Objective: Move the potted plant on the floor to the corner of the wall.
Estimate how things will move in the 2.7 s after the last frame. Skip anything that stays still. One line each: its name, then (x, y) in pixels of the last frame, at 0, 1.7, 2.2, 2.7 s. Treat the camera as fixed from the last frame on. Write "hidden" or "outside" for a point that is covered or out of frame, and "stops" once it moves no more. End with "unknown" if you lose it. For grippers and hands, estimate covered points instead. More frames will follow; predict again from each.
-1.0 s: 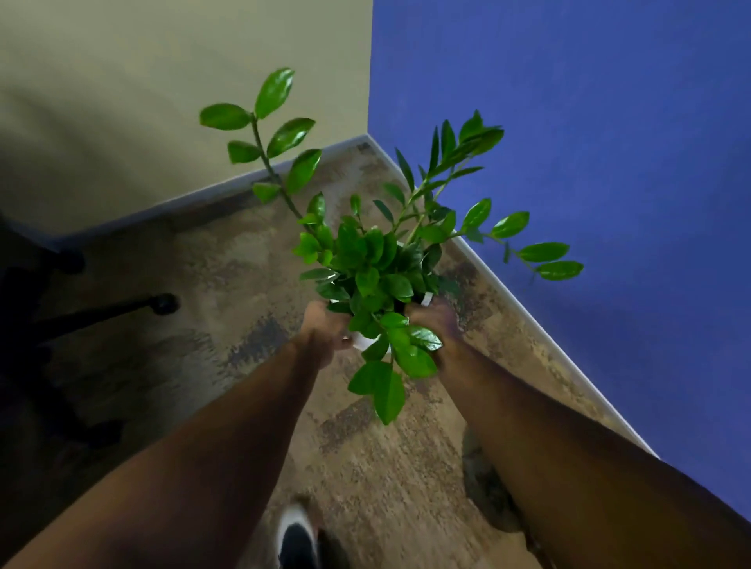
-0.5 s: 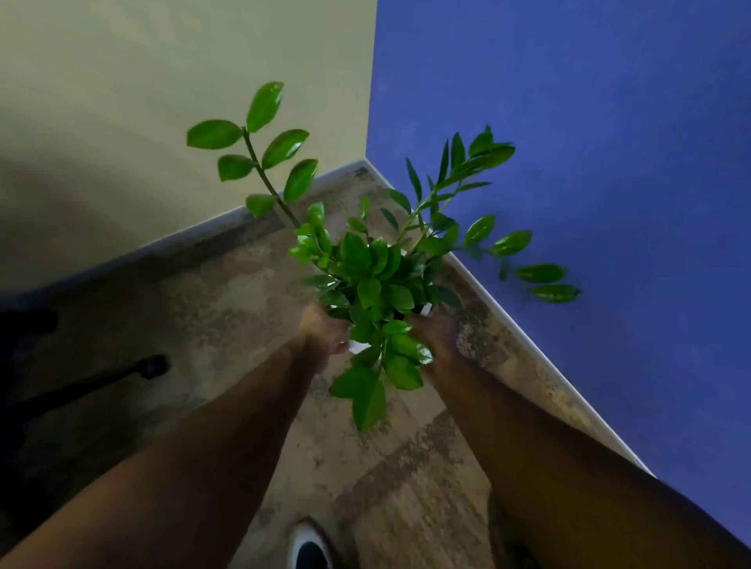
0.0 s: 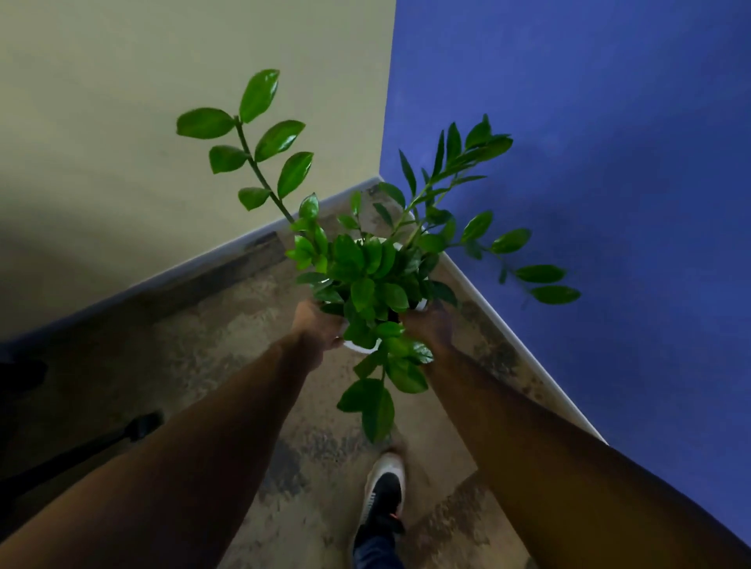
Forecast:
leafy green plant in white pot: (372, 284) hidden hidden (369, 182)

